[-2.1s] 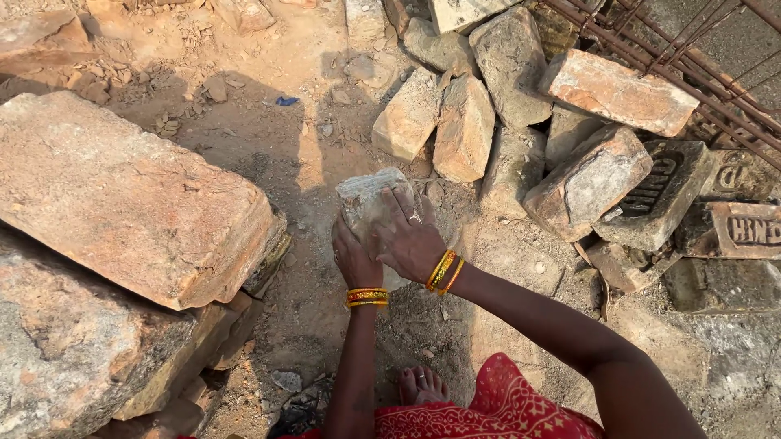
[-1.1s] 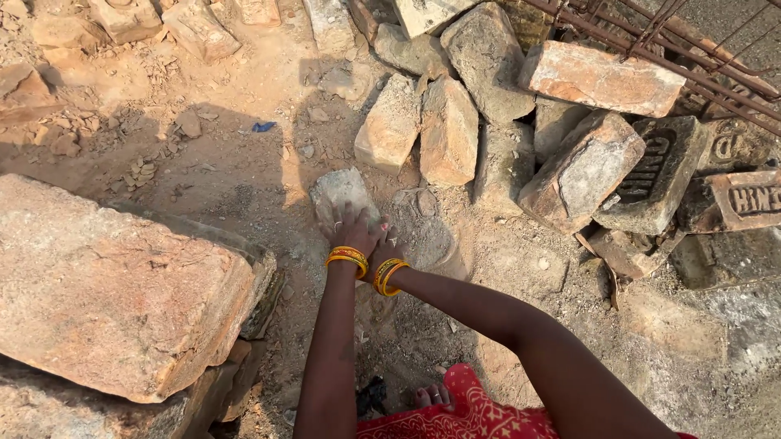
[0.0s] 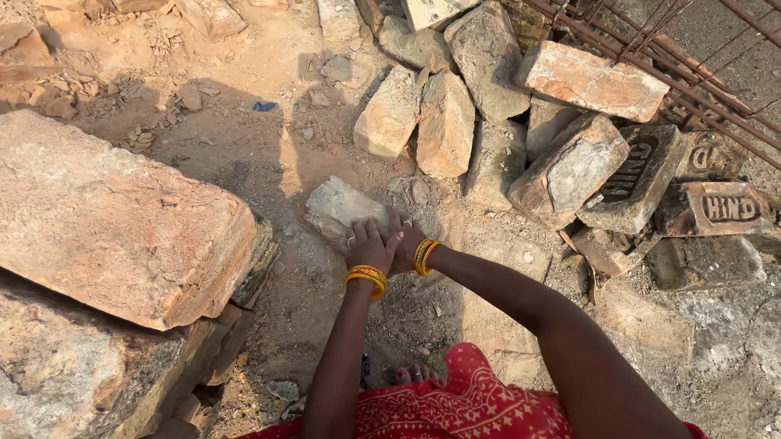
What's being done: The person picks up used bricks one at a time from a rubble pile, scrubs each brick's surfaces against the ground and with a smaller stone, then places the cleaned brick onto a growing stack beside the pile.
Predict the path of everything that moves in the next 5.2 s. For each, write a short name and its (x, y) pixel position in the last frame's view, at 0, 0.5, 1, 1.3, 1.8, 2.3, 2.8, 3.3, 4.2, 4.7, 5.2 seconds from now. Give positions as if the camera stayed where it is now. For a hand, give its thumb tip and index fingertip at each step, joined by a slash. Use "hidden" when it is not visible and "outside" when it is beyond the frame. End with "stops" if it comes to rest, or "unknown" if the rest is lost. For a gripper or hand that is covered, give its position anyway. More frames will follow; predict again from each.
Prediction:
grey dusty brick stamped HIND: (353, 219) (372, 250) (379, 255) (379, 258) (379, 268) (374, 295) (372, 311) (373, 250) (372, 243) (379, 235) (391, 231)
left hand: (400, 234)/(368, 217) (377, 262)/(370, 209) (371, 261)/(372, 214) (369, 247)/(370, 219) (374, 270)/(372, 238) (362, 273)/(345, 245) (363, 279)/(343, 258) (357, 270)/(337, 238) (358, 264)/(362, 227) (375, 253)/(363, 213) (356, 242)/(367, 198)
right hand: (386, 276)/(377, 222) (395, 281)/(378, 219) (403, 282)/(383, 215) (403, 288)/(385, 219) (395, 310)/(387, 250) (379, 354)/(366, 304) (374, 376)/(364, 340) (389, 298)/(393, 254) (387, 287)/(375, 230) (401, 266)/(380, 210) (408, 244)/(392, 209)

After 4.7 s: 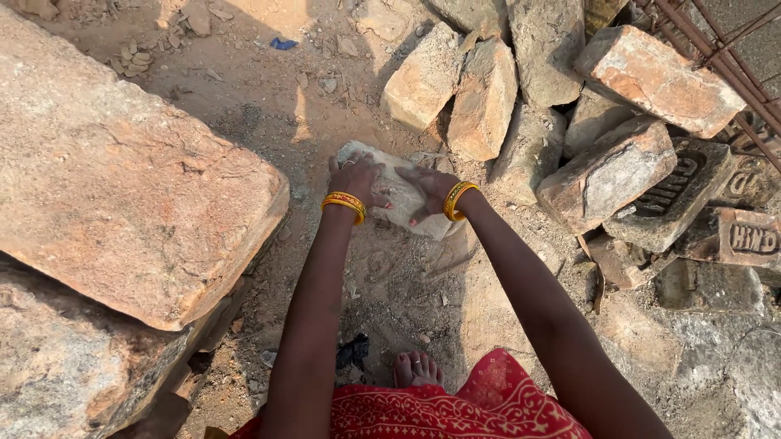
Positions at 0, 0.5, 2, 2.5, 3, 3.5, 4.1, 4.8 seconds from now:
grey dusty brick stamped HIND: (394, 190) (407, 189) (382, 202) (384, 202) (388, 224) (394, 265) (383, 276) (374, 293)
left hand: (387, 209)/(381, 164) (368, 194)/(389, 148) (378, 251)/(369, 195) (381, 246)/(371, 199) (358, 207)/(344, 187) (349, 199)/(339, 195) (339, 209)/(327, 208) (337, 219)/(324, 211)
right hand: (412, 227)/(399, 164) (425, 206)/(410, 166) (379, 212)/(396, 162) (379, 226)/(388, 167) (371, 254)/(383, 201) (363, 323)/(376, 283) (365, 352)/(370, 323) (357, 357)/(355, 324)

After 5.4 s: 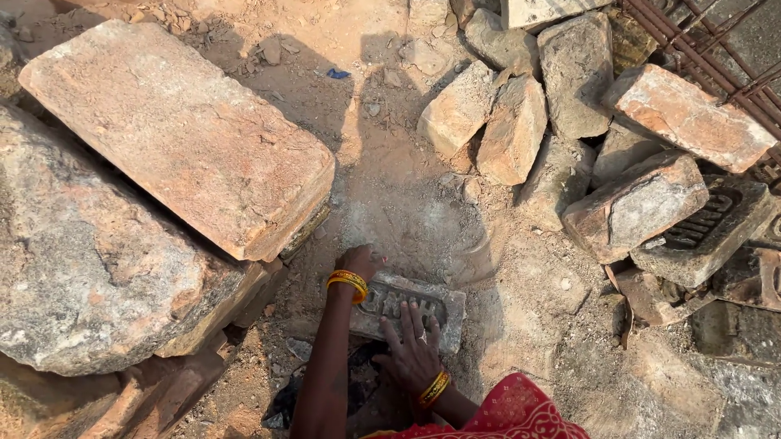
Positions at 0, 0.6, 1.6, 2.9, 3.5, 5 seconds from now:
grey dusty brick stamped HIND: (404, 312) (406, 312) (406, 255) (405, 200) (403, 207) (413, 189)
left hand: (384, 260)/(370, 255) (385, 260)/(374, 256) (378, 231)/(370, 222) (386, 237)/(373, 198) (388, 238)/(389, 183) (385, 198)/(403, 163)
right hand: (377, 358)/(385, 318) (392, 339)/(390, 313) (407, 242)/(413, 232) (405, 242)/(418, 201) (426, 229)/(424, 185) (427, 224)/(431, 163)

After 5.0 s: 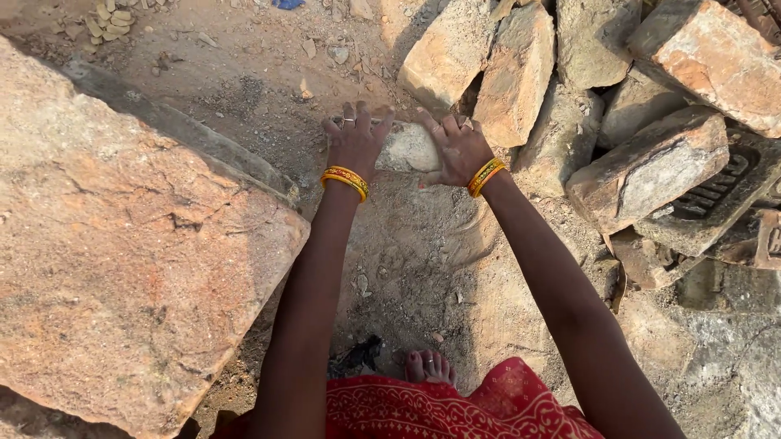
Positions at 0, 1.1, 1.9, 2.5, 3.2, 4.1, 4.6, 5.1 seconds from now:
grey dusty brick stamped HIND: (400, 145) (392, 185) (411, 228) (412, 218) (416, 208) (416, 203) (413, 199) (411, 192)
left hand: (366, 156)/(387, 111) (360, 195)/(376, 170) (379, 238)/(405, 201) (399, 230)/(393, 171) (395, 216)/(384, 168) (382, 203)/(382, 159) (373, 198)/(385, 159) (375, 194)/(384, 152)
right hand: (418, 190)/(423, 111) (428, 213)/(414, 177) (441, 249)/(441, 197) (441, 248)/(435, 171) (441, 229)/(436, 158) (438, 219)/(438, 159) (440, 217)/(438, 156) (436, 218)/(435, 151)

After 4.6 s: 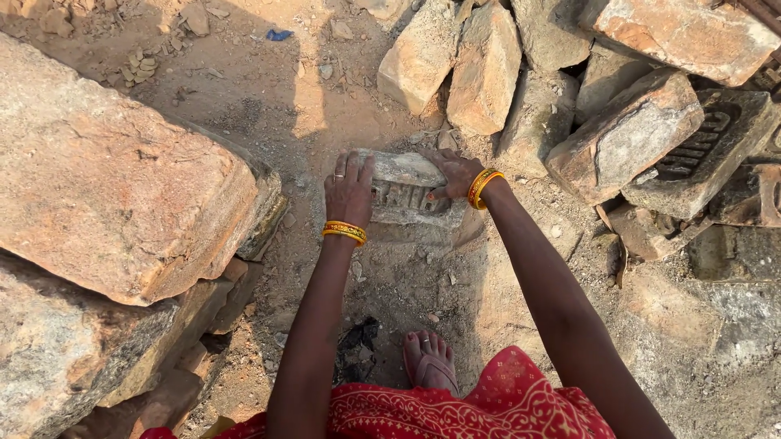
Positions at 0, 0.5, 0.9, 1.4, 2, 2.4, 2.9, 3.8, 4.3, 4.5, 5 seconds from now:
grey dusty brick stamped HIND: (400, 188) (398, 182) (389, 160) (395, 156) (393, 158) (395, 193) (393, 205) (387, 218) (390, 252) stops
left hand: (363, 191)/(368, 154) (365, 188)/(367, 149) (370, 179)/(359, 146) (372, 179)/(356, 151) (370, 190)/(352, 157) (358, 222)/(350, 212) (347, 192)/(325, 175) (344, 181)/(332, 187) (327, 203)/(327, 209) (329, 205)/(321, 208) (334, 209)/(329, 210)
right hand: (429, 202)/(419, 148) (423, 202)/(416, 144) (419, 171)/(420, 127) (424, 163)/(426, 129) (418, 170)/(428, 128) (413, 223)/(426, 191) (398, 265)/(410, 245) (400, 223)/(415, 195) (391, 289)/(400, 263) (389, 294)/(398, 267) (382, 271)/(399, 231)

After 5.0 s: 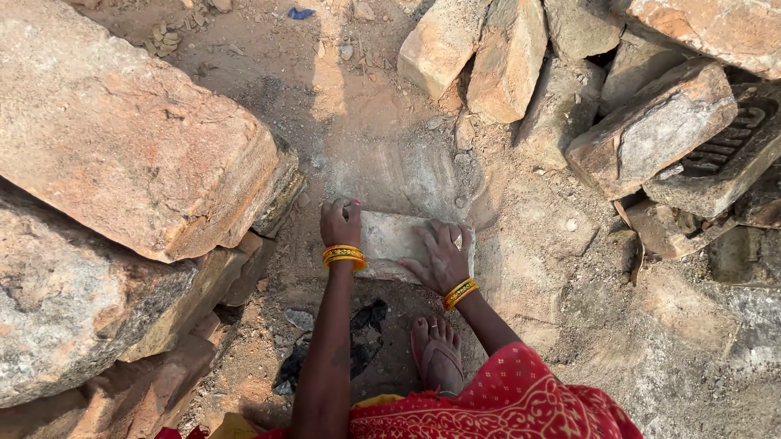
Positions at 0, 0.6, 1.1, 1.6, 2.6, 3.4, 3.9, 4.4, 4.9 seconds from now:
right hand: (400, 264)/(418, 226) (402, 263)/(418, 221) (408, 296)/(409, 221) stops

